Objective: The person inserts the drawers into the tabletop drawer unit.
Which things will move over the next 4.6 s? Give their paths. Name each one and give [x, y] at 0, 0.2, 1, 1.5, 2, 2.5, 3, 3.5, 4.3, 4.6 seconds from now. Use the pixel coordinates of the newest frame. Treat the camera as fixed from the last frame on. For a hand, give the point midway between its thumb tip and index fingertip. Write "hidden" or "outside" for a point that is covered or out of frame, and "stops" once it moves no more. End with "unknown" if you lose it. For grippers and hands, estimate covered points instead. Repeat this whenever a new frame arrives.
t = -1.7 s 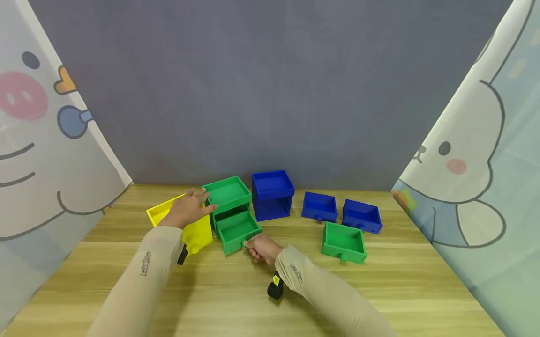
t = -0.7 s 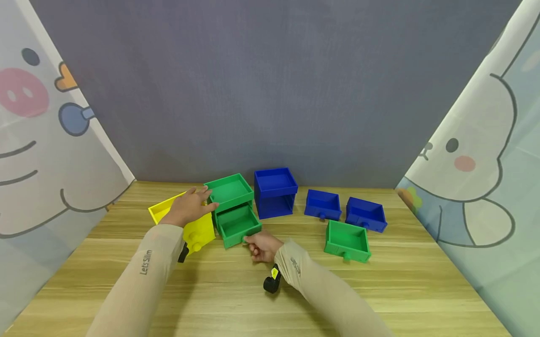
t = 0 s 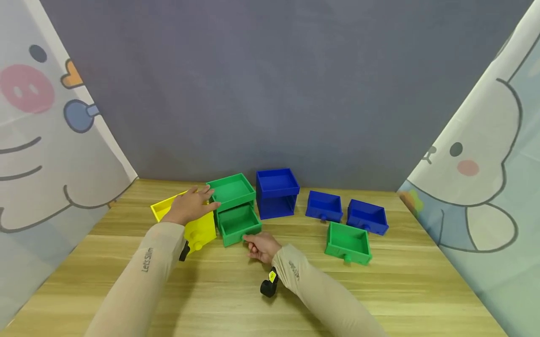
right hand: [242, 243] [243, 239] [239, 235] [237, 235] [236, 230] [234, 229] [248, 232] [302, 249] [348, 274] [353, 268]

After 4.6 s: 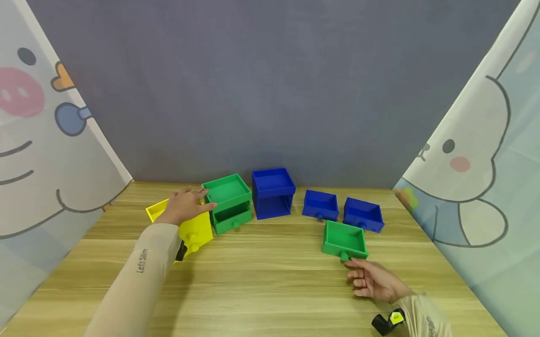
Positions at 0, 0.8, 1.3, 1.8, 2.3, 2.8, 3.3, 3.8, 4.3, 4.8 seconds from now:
green plastic drawer: [344, 241] [344, 241] [341, 240] [322, 238] [290, 232] [264, 227] [248, 224] [242, 224] [238, 225] [237, 224]
right hand: [349, 266] [344, 261] [342, 261] [323, 260] [291, 257] [266, 252] [250, 248] [243, 249] [238, 249] [238, 249]

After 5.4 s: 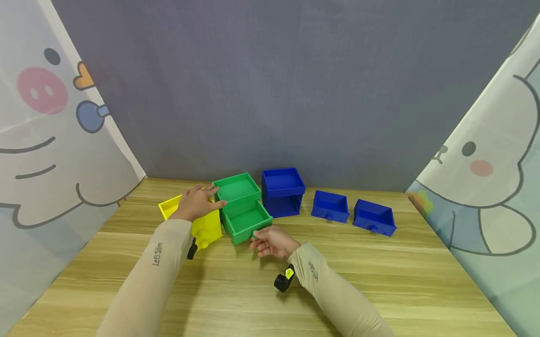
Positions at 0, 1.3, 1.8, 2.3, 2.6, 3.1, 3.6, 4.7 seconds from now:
green plastic drawer: [247, 220] [247, 218] [246, 218] [246, 218] [245, 217] [245, 214] [243, 212] [241, 207]
right hand: [249, 242] [250, 237] [250, 236] [251, 233] [250, 231] [246, 226] [244, 222] [241, 215]

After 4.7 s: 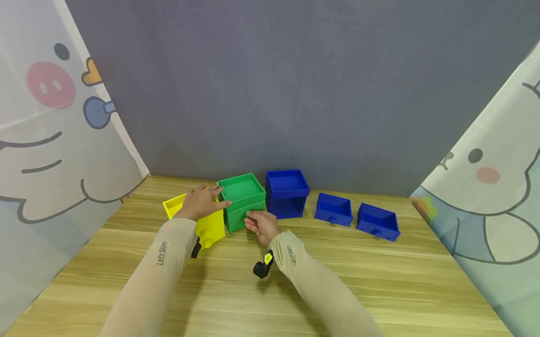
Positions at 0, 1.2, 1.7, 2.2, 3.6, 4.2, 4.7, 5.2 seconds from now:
blue plastic drawer: [333, 210] [333, 210] [333, 210] [333, 210] [334, 208] [331, 211] [327, 219] [324, 218]
right hand: [244, 215] [271, 219] [318, 224] [330, 225] [332, 223] [327, 224] [327, 233] [322, 237]

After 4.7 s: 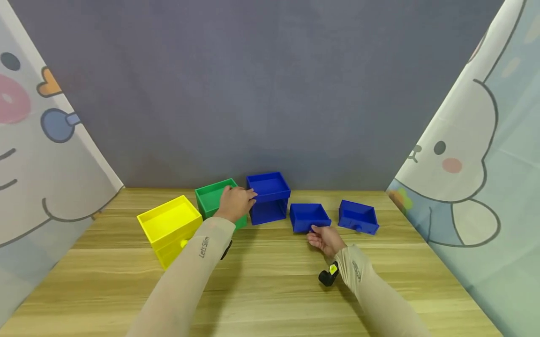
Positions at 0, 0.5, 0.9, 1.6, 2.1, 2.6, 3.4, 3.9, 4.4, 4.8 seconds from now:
blue plastic drawer: [310, 218] [306, 218] [295, 228] [278, 225] [276, 222] [274, 225] [274, 223] [273, 221] stops
right hand: [310, 232] [306, 237] [299, 247] [281, 245] [277, 240] [276, 241] [275, 239] [272, 240] [271, 236] [269, 232]

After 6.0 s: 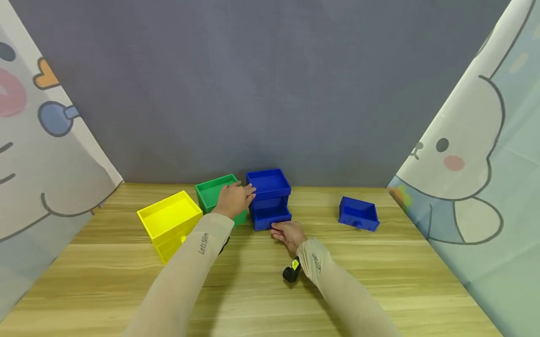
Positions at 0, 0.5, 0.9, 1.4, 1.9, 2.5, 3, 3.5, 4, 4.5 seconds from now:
right hand: [270, 228] [272, 230] [272, 229] [269, 231] [273, 230] [275, 233] [272, 227] [271, 223] [270, 219] [281, 219]

